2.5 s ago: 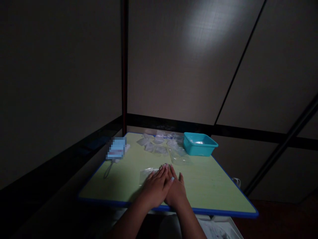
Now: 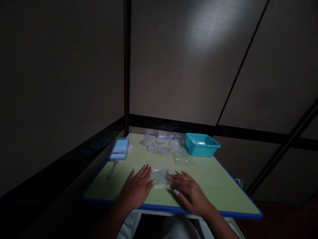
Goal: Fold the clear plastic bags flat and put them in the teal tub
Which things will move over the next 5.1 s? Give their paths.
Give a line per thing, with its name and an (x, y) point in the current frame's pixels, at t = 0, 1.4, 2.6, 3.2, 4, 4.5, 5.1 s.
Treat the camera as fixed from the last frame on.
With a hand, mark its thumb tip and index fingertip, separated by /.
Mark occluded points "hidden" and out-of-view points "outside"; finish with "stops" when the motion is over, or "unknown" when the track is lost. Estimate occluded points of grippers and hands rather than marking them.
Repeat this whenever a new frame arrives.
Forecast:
left hand: (152, 182)/(154, 169) (153, 183)/(158, 176) (150, 171)/(150, 174) (157, 183)/(162, 173) (157, 192)/(164, 184) (158, 196)/(163, 183) (155, 188)/(159, 185)
right hand: (177, 194)/(170, 191) (172, 184)/(170, 173) (172, 168)/(174, 173) (170, 184)/(166, 169) (176, 204)/(170, 194) (169, 197)/(163, 194) (170, 187)/(164, 189)

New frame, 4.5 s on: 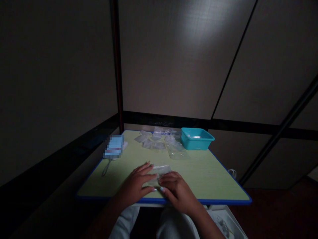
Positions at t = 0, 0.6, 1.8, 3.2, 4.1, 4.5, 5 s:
left hand: (153, 189)/(158, 177) (150, 182)/(154, 179) (149, 176)/(150, 177) (160, 195)/(160, 171) unknown
right hand: (163, 190)/(157, 188) (164, 180)/(158, 182) (156, 201)/(155, 178) (170, 170)/(174, 174) (171, 170)/(171, 166) (172, 172)/(170, 167) (168, 170)/(170, 168)

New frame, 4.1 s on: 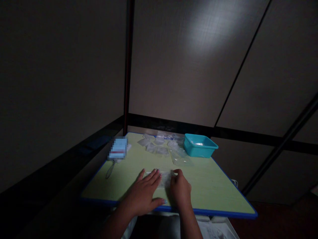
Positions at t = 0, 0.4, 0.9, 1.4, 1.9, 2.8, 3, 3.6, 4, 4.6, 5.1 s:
clear plastic bag: (164, 179) (164, 179) (162, 179) (165, 178) (163, 176) (167, 177) (165, 177) (160, 172) (163, 173) (160, 173) (156, 175)
right hand: (175, 177)/(174, 173) (176, 179)/(174, 174) (172, 177)/(173, 175) (173, 174)/(172, 176) (172, 173)/(171, 176) (172, 180)/(172, 182) (172, 178)/(170, 178) (160, 177)/(162, 177) (162, 177)/(163, 170) (163, 179)/(162, 167) (156, 183)/(159, 167)

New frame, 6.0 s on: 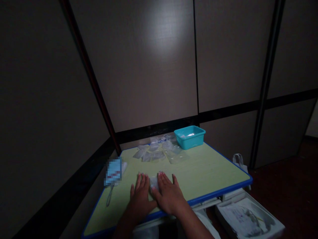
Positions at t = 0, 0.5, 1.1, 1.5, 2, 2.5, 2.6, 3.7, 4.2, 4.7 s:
left hand: (154, 199)/(148, 176) (154, 197)/(157, 185) (151, 190)/(156, 181) (153, 192)/(155, 180) (152, 192)/(151, 179) (152, 189)/(154, 177) (158, 190)/(160, 176) (153, 188)/(156, 173) (149, 188)/(151, 175) (150, 189)/(153, 177)
right hand: (154, 186)/(158, 174) (151, 190)/(156, 175) (154, 215)/(154, 190) (160, 191)/(154, 181) (160, 191)/(158, 176) (163, 184)/(162, 171) (164, 183)/(163, 170) (158, 187)/(154, 177) (158, 188)/(157, 177) (155, 193)/(152, 181)

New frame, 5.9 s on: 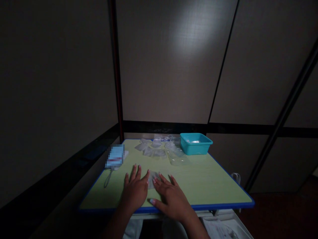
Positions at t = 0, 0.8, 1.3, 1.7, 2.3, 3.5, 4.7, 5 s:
left hand: (145, 183)/(149, 171) (156, 190)/(162, 178) (154, 180)/(157, 172) (151, 180)/(155, 169) (150, 181)/(155, 167) (144, 169)/(143, 159) (152, 185)/(152, 172) (152, 184)/(152, 172)
right hand: (153, 202)/(153, 181) (154, 201)/(156, 180) (155, 198)/(155, 182) (156, 186)/(156, 171) (148, 176)/(150, 166) (149, 179)/(147, 167) (170, 168)/(166, 170) (163, 167)/(161, 172)

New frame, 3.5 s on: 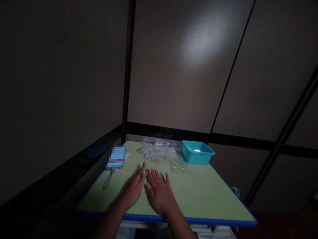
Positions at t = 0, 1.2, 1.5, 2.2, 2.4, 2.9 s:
clear plastic bag: hidden (156, 184) (156, 184) (155, 184) (157, 182) (168, 160)
left hand: (145, 173)/(145, 163) (152, 191)/(153, 178) (152, 190)/(152, 178) (153, 179)/(155, 166) (159, 172)/(161, 169) (168, 157)/(165, 160)
right hand: (150, 184)/(148, 172) (171, 175)/(167, 177) (164, 174)/(162, 178) (158, 181)/(160, 182) (161, 177)/(163, 178) (172, 161)/(176, 163)

